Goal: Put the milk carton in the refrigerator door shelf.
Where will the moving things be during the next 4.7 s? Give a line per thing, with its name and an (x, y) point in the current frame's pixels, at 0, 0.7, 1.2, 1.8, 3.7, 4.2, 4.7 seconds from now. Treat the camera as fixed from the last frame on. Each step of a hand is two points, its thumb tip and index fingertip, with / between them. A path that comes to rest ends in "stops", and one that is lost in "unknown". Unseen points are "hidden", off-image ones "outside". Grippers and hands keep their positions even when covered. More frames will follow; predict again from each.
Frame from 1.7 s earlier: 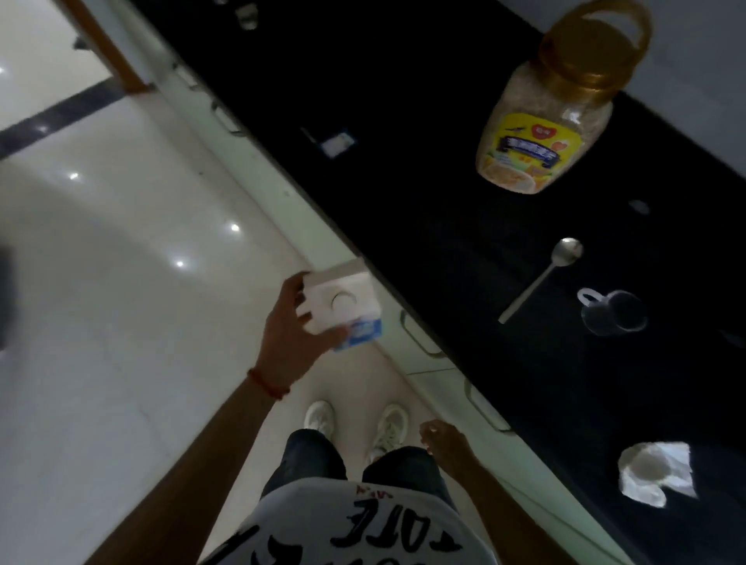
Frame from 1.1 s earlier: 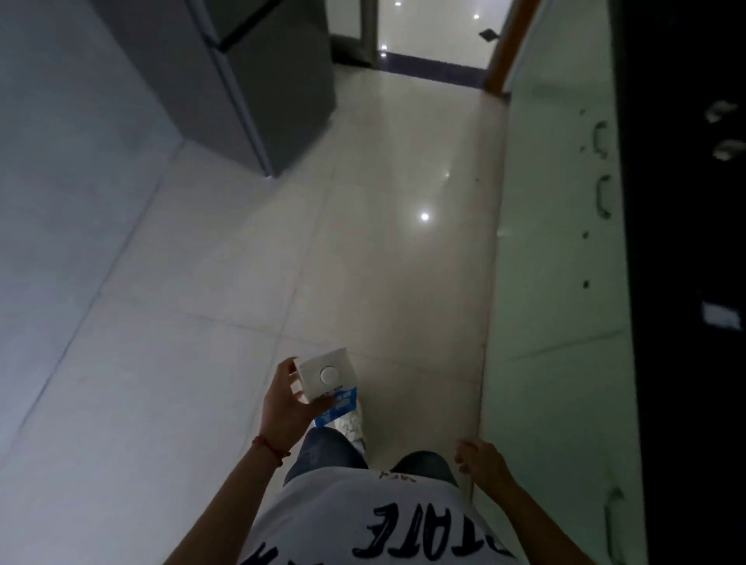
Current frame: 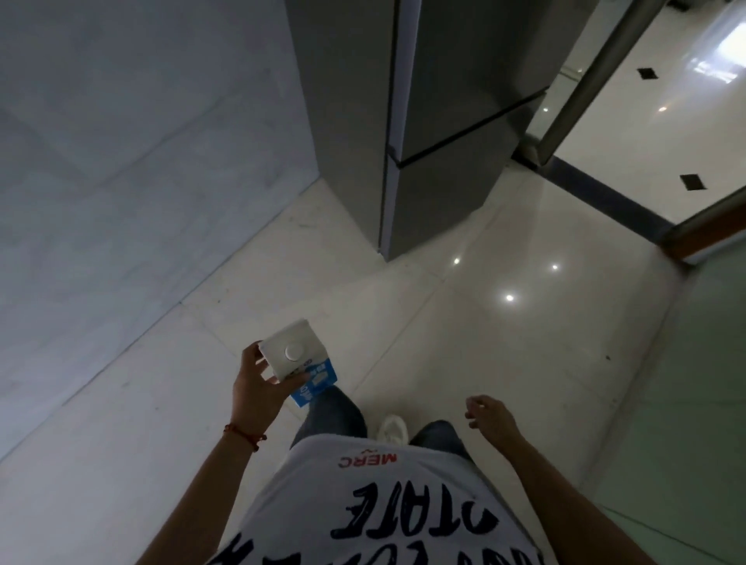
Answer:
white and blue milk carton: (298, 361) (299, 121) (315, 71) (302, 30) hidden outside outside
gray upper refrigerator door: (478, 61) (478, 61) outside outside hidden outside outside
left hand: (302, 379)/(274, 347) (300, 131)/(280, 104) (318, 84)/(298, 55) (315, 53)/(288, 8) unknown
right hand: (469, 405)/(464, 414) (410, 176)/(411, 177) outside outside unknown

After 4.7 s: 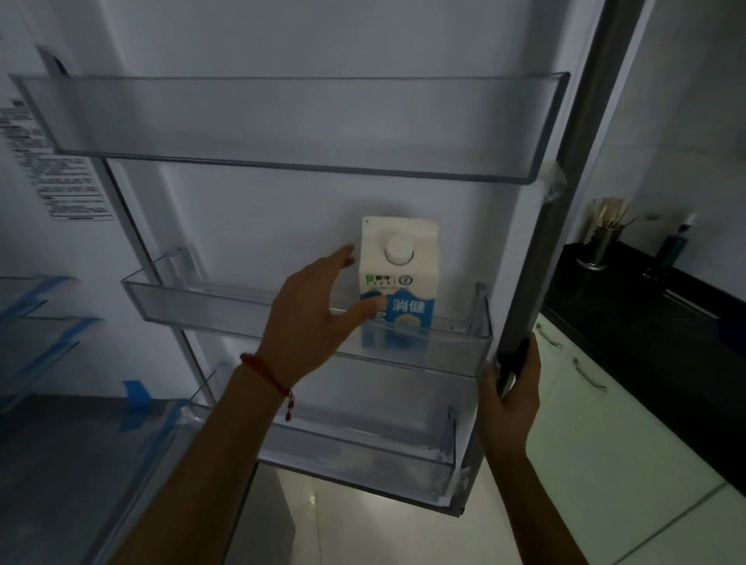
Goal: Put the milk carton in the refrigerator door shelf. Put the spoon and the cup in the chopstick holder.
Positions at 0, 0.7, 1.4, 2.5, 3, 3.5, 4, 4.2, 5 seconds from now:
gray upper refrigerator door: (338, 239) (346, 279) (255, 473) outside outside outside hidden hidden hidden
left hand: (390, 302)/(362, 252) (299, 379)/(286, 341) unknown
right hand: (484, 360)/(527, 328) (518, 419)/(545, 373) outside outside outside unknown

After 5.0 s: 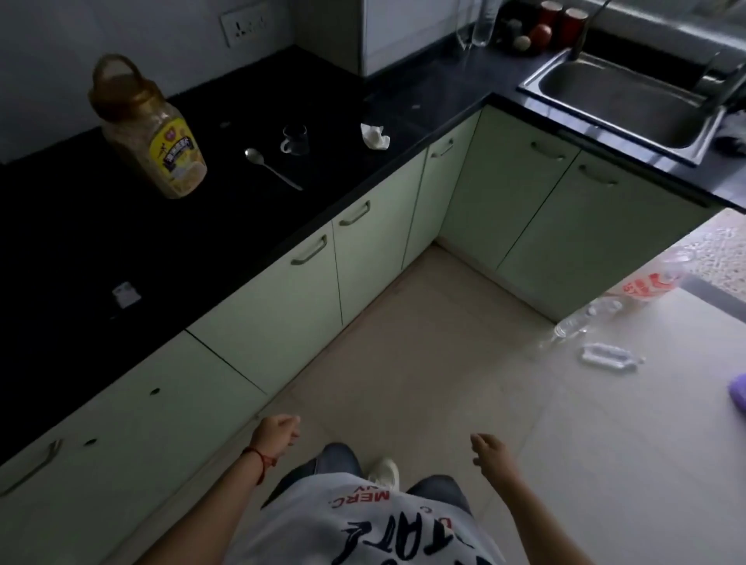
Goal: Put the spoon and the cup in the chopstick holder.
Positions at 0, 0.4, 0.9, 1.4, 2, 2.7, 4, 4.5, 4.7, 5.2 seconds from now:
long metal spoon: (272, 169) (272, 169) (272, 169) (272, 169) (272, 169) (271, 165) (336, 199) (428, 371) (460, 465) outside
small glass cup with handle: (296, 140) (296, 140) (296, 140) (296, 140) (296, 140) (299, 137) (336, 146) (337, 284) (330, 365) (207, 504)
left hand: (297, 419)/(302, 430) (315, 351)/(317, 355) (348, 253)/(353, 260) (349, 234)/(353, 236) (295, 166)/(281, 176) (281, 172)/(273, 180) (296, 188)/(296, 188) (404, 418)/(409, 410) (445, 532)/(452, 525) outside
right hand: (469, 438)/(469, 443) (455, 332)/(453, 337) (460, 258)/(460, 266) (409, 142)/(404, 148) (314, 133)/(309, 117) (300, 143)/(294, 129) (340, 154)/(328, 143) (356, 294)/(326, 288) (349, 375)/(317, 372) (226, 519)/(184, 518)

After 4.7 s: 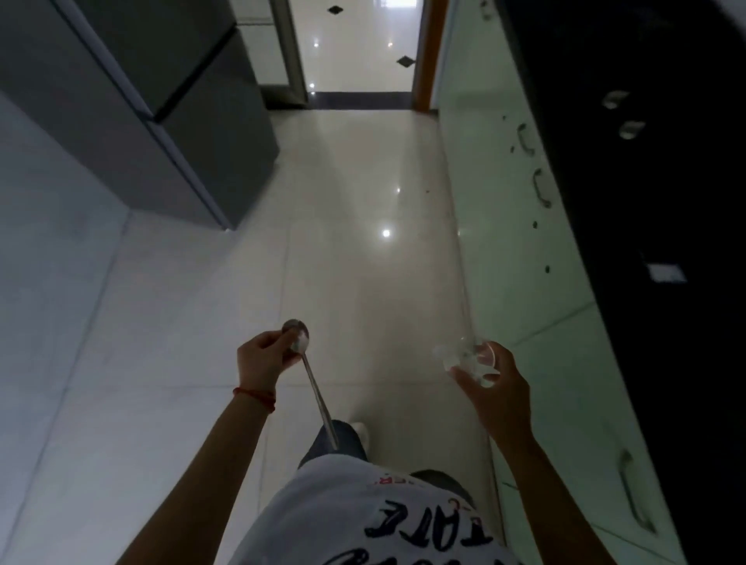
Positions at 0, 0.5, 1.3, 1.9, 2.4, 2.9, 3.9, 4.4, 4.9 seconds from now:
long metal spoon: (314, 382) (323, 234) (305, 63) outside outside outside outside outside hidden
small glass cup with handle: (471, 361) (443, 235) (397, 48) outside outside outside outside outside outside
left hand: (299, 333)/(298, 337) (310, 194)/(310, 195) (294, 34)/(295, 33) outside outside outside outside outside outside
right hand: (450, 366)/(474, 345) (426, 239)/(446, 223) (387, 53)/(400, 42) outside outside outside outside outside outside

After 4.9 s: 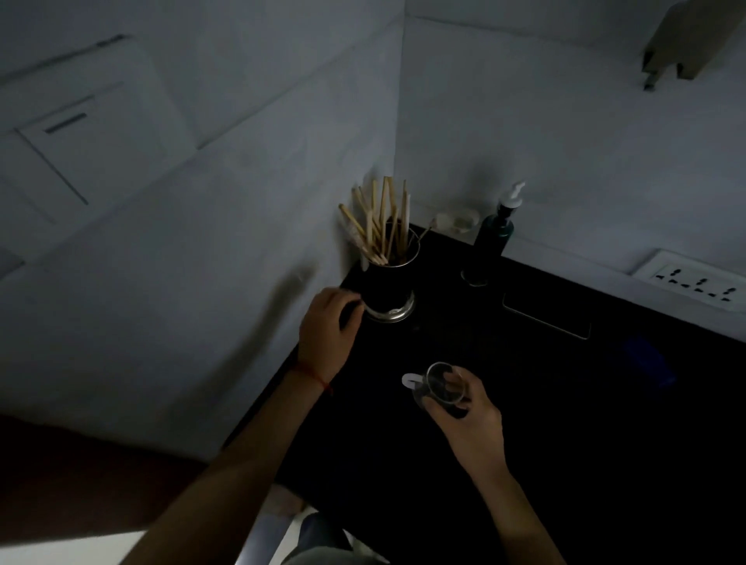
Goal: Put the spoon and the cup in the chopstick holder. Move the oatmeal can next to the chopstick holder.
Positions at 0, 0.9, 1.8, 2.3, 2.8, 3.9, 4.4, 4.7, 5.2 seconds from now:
small glass cup with handle: (442, 387) (354, 324) stops
left hand: (360, 303)/(357, 301) (344, 428)/(337, 402) (412, 446)/(419, 419) outside outside unknown
right hand: (423, 401)/(441, 372) (341, 335)/(359, 307) (544, 521)/(572, 508) outside outside unknown

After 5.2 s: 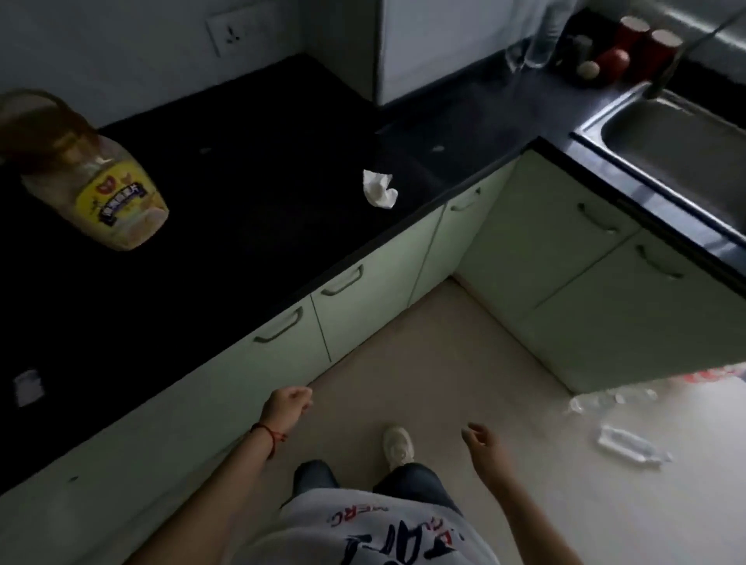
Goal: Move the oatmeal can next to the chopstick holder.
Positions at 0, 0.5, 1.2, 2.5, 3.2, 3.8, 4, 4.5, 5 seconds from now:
oatmeal jar with gold lid and yellow label: (91, 184) (91, 184) (91, 184) (110, 202) outside outside hidden hidden hidden
left hand: (309, 391)/(315, 401) (261, 425)/(268, 426) (108, 255)/(89, 253) (107, 203)/(77, 221) outside outside unknown
right hand: (462, 430)/(465, 426) (388, 312)/(388, 310) (180, 184)/(187, 171) (113, 179)/(124, 192) outside outside unknown

